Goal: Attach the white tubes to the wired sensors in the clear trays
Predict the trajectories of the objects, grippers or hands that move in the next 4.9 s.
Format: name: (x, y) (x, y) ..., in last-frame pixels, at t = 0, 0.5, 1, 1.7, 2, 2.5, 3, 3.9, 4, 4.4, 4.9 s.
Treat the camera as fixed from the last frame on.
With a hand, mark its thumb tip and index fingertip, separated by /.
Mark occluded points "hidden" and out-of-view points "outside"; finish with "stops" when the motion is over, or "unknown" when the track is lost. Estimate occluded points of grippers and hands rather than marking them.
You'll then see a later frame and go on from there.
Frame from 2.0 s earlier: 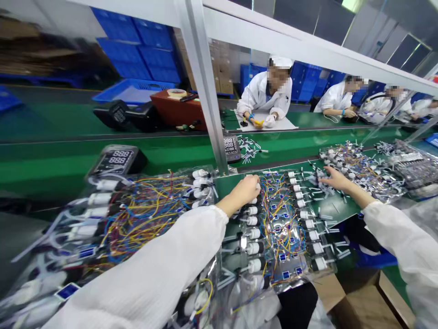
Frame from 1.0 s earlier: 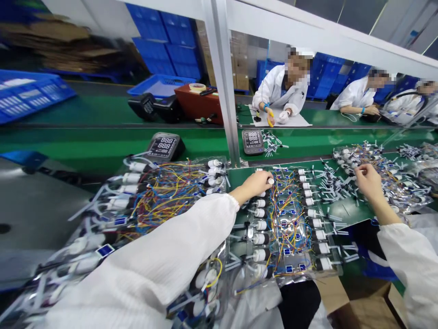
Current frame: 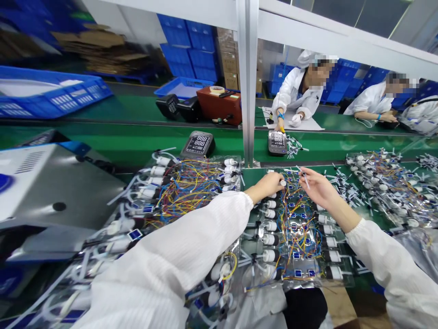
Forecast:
white tubes with black connector: (305, 179) (292, 182) (288, 184) (286, 183) (288, 180) (289, 181) (286, 181) hidden hidden hidden hidden
left hand: (284, 188)/(285, 184) (282, 187)/(284, 183) (283, 187)/(284, 184) (284, 188)/(282, 185) (283, 189)/(281, 185) (283, 188)/(282, 185) (282, 187)/(281, 185) (275, 183)/(274, 185) (273, 182)/(272, 183) (273, 183)/(266, 182) (274, 179)/(272, 180)
right hand: (304, 178)/(301, 169) (287, 182)/(287, 183) (287, 183)/(286, 184) (284, 183)/(282, 184) (286, 182)/(283, 183) (285, 183)/(282, 182) (284, 183)/(281, 183) (347, 172)/(344, 173) (352, 184)/(350, 186) (357, 210)/(354, 210) (351, 203)/(351, 204)

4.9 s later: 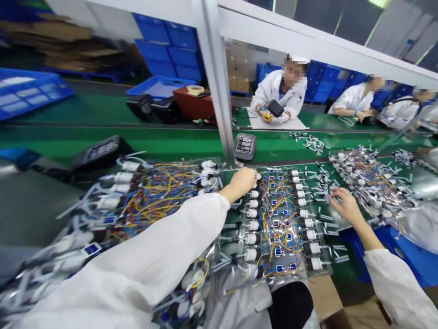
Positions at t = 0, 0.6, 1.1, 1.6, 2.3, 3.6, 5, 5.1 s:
white tubes with black connector: (333, 198) (286, 158) (263, 160) (270, 166) (268, 168) (270, 168) (265, 170) (263, 170)
left hand: (255, 179)/(254, 180) (261, 178)/(264, 174) (261, 175)/(262, 173) (265, 176)/(263, 177) (263, 176)/(261, 177) (264, 178)/(262, 175) (253, 163)/(254, 153) (245, 155)/(246, 148)
right hand: (330, 198)/(330, 199) (286, 164)/(288, 157) (262, 163)/(264, 165) (263, 171)/(266, 170) (262, 172)/(266, 172) (264, 171)/(267, 171) (263, 173)/(264, 172) (262, 175)/(260, 173)

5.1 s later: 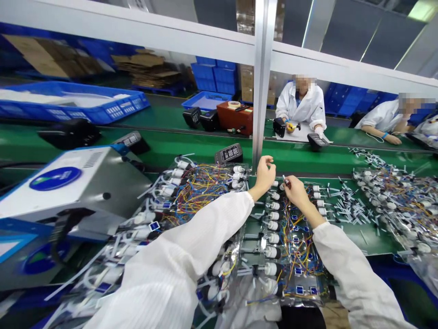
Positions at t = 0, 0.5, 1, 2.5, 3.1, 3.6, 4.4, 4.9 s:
white tubes with black connector: hidden hidden (352, 214) (288, 176) (289, 176) (290, 177) (287, 176) (285, 177)
left hand: (272, 165)/(273, 159) (279, 178)/(279, 179) (273, 186)/(268, 187) (283, 184)/(283, 181) stops
right hand: (284, 186)/(283, 183) (303, 181)/(302, 180) (350, 216)/(352, 216) (283, 175)/(286, 176) (283, 178)/(286, 178) (283, 177)/(286, 178) (283, 178)/(282, 176) (283, 180)/(281, 179)

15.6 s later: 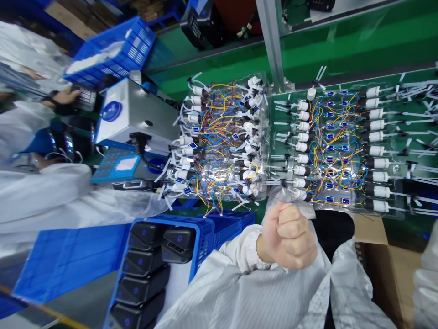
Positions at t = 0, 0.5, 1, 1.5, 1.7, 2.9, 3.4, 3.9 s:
white cylindrical wired sensor: (300, 195) (300, 195) (300, 195) (300, 195) (300, 195) (300, 206) (256, 230) (189, 224)
white tubes with black connector: hidden (291, 222) (289, 226) (283, 208) (292, 207) (286, 222) (201, 238) (120, 233)
left hand: (292, 200)/(282, 224) (312, 220)/(318, 220) (288, 225)/(296, 228) (289, 209)/(293, 207) (296, 211)/(302, 202) (292, 225)/(290, 220) (194, 244)/(212, 240) (82, 245)/(115, 235)

